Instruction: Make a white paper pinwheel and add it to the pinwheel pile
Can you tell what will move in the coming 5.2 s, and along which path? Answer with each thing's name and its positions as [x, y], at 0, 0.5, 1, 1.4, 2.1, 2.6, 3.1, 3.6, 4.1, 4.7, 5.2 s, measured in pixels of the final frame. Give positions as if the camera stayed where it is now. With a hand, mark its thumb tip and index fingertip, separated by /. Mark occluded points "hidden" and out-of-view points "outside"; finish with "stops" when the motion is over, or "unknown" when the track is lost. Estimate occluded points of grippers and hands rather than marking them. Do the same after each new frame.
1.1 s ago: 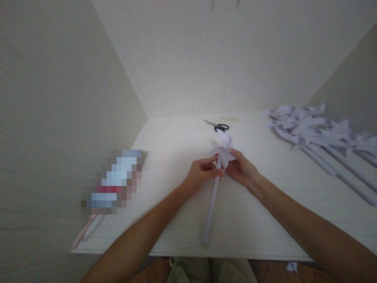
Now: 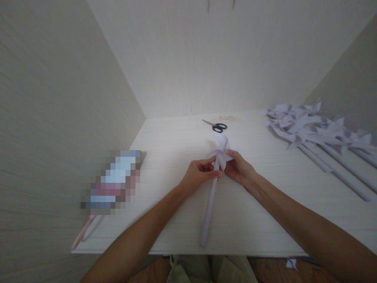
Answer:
white paper pinwheel: [215, 177] [215, 178] [215, 178] [215, 178] [204, 159] [207, 162] stops
left hand: [222, 174]/[221, 157] [222, 173]/[221, 157] [223, 173]/[222, 158] [223, 173]/[222, 158] [205, 153]/[203, 147] [210, 156]/[207, 148] [208, 154]/[204, 147] stops
right hand: [223, 151]/[222, 150] [223, 150]/[222, 151] [223, 151]/[221, 150] [223, 151]/[221, 150] [209, 159]/[208, 164] [205, 164]/[209, 172] [207, 164]/[207, 172] [205, 166]/[207, 171] [206, 166]/[209, 173] [208, 163]/[206, 171] [207, 167]/[207, 172]

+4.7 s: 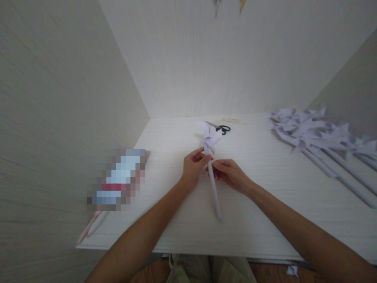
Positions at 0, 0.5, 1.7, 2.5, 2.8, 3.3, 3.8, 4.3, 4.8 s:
white paper pinwheel: [210, 164] [210, 164] [210, 163] [208, 154] [195, 150] [193, 143] [312, 97] [359, 144] [351, 146]
left hand: [212, 155]/[208, 148] [212, 156]/[207, 148] [212, 155]/[207, 147] [216, 159]/[215, 157] [202, 150]/[203, 152] [201, 147]/[200, 153] [201, 152]/[203, 152] [203, 158]/[204, 154] [203, 158]/[204, 154]
right hand: [212, 164]/[209, 172] [210, 168]/[210, 173] [211, 166]/[209, 171] [208, 168]/[215, 172] [205, 173]/[208, 176] [206, 171]/[207, 170] [321, 127]/[320, 131] [358, 161]/[358, 167] [353, 162]/[357, 163]

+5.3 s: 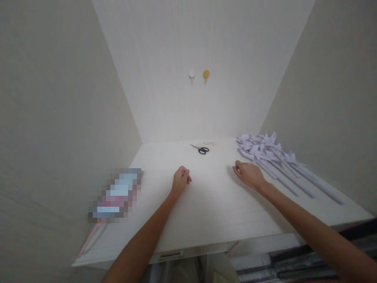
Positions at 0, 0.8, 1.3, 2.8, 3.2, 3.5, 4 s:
left hand: [189, 170]/[188, 175] [190, 173]/[189, 178] [123, 215]/[110, 200] [123, 207]/[116, 199] [123, 207]/[117, 199] [124, 207]/[118, 199] [123, 207]/[119, 201]
right hand: [236, 167]/[238, 168] [211, 176]/[214, 179] stops

